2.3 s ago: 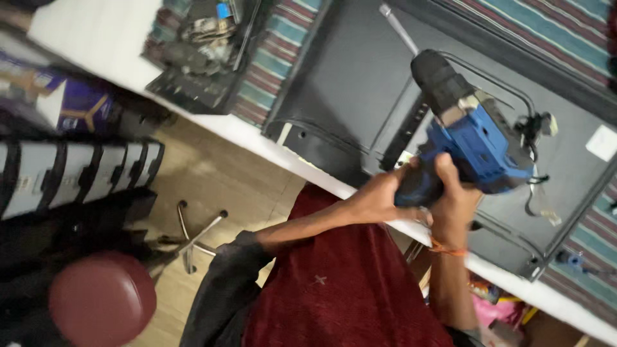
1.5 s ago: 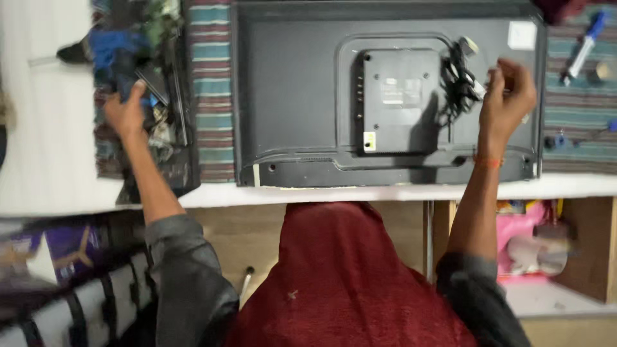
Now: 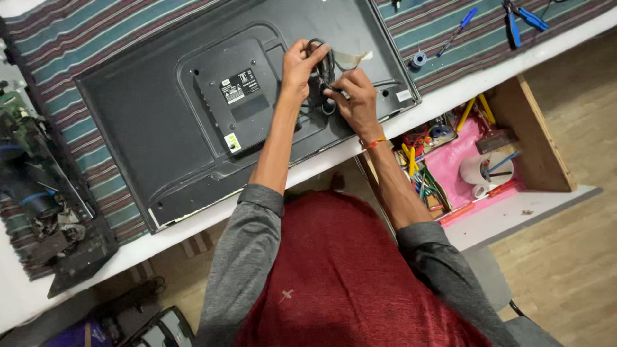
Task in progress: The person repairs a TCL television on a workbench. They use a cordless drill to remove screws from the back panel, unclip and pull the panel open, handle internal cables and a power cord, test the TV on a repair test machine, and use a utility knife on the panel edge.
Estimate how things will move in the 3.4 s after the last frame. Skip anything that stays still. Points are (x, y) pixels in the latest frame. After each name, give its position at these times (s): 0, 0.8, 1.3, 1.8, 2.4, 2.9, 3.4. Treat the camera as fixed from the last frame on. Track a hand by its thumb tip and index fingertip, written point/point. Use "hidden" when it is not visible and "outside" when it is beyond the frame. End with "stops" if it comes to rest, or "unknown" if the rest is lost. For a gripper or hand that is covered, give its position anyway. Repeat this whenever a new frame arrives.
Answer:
black power cord: (326, 75) (354, 75) (358, 136) (361, 177) (359, 194) (350, 209) (444, 194)
wooden tool drawer with pink lining: (472, 169) (472, 169) (472, 169) (472, 169) (459, 174) (440, 135) hidden
left hand: (332, 39)/(320, 42) (362, 72)/(335, 30) (326, 111)/(304, 79) (377, 206)/(380, 179) (324, 142)/(346, 128) (203, 119)/(228, 97) (322, 131)/(337, 128)
right hand: (326, 91)/(334, 85) (370, 25)/(362, 39) unknown

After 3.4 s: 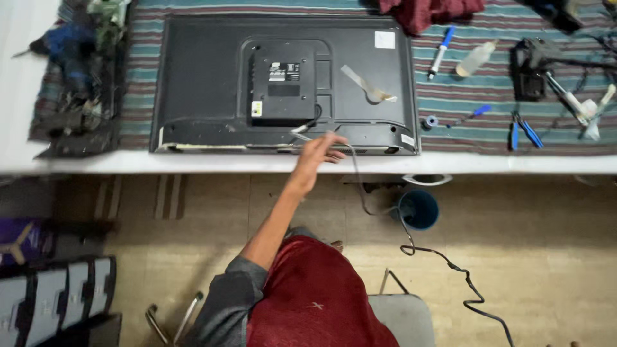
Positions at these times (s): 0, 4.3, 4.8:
black power cord: (405, 236) hidden (419, 97)
left hand: (328, 136)/(341, 142) (524, 178)/(507, 164) (537, 173)/(517, 155)

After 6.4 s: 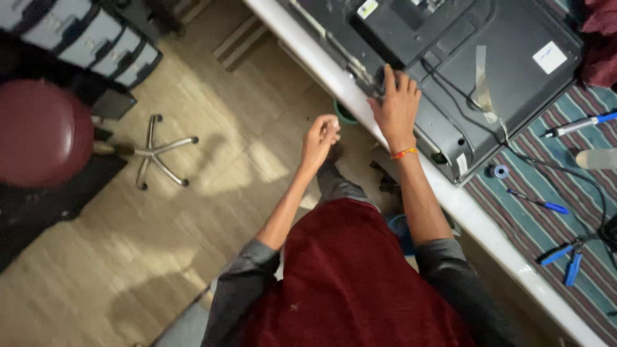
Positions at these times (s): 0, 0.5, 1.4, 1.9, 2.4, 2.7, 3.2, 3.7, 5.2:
black flat-screen television: (448, 58) (415, 32) outside outside outside outside outside outside outside
left hand: (336, 123)/(337, 119) (325, 66)/(327, 73) outside outside outside outside outside outside outside
right hand: (368, 101)/(387, 65) (359, 102)/(370, 74) outside outside outside outside outside outside outside

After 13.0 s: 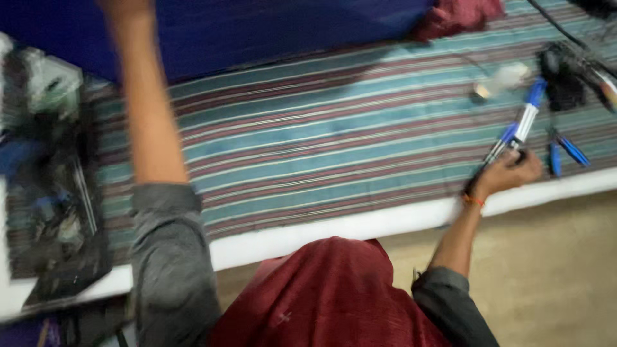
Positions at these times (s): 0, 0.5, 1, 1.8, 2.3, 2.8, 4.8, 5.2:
black flat-screen television: hidden hidden (229, 14) (245, 38) (262, 62) (284, 151) (286, 121) (289, 126)
blue and silver desoldering pump: (528, 114) (529, 115) (528, 113) (530, 109) (513, 135) (513, 135) hidden hidden
blue-capped pen: (499, 147) (500, 147) (499, 148) (509, 135) (489, 161) (489, 161) hidden hidden
small blue solder spool: (518, 156) (520, 161) (520, 161) (517, 147) (513, 174) (513, 174) hidden hidden
right hand: (520, 143)/(536, 143) (519, 152)/(536, 152) (520, 150)/(538, 150) (511, 136)/(524, 131) (407, 134)/(417, 91) (404, 197)/(368, 190) (343, 151)/(340, 159) (357, 169)/(345, 170)

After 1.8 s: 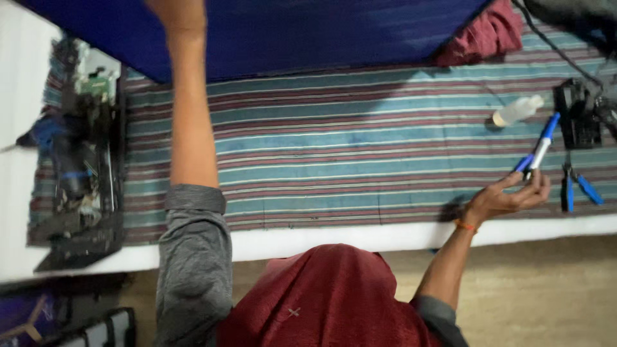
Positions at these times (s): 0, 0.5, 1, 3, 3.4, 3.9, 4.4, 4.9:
black flat-screen television: (278, 50) (293, 72) (301, 157) (305, 130) (308, 135) (308, 135) stops
blue and silver desoldering pump: (543, 143) (525, 163) (525, 163) hidden hidden hidden hidden hidden
blue-capped pen: (521, 166) (500, 185) (500, 185) hidden hidden hidden hidden hidden
small blue solder spool: (528, 177) (523, 201) (523, 201) hidden hidden hidden hidden hidden
right hand: (523, 167)/(536, 164) (423, 149)/(435, 112) (413, 213)/(378, 205) (356, 166)/(352, 173) (368, 184)/(356, 184) (375, 193)/(364, 187) (380, 207)/(369, 202) (364, 224)/(353, 225)

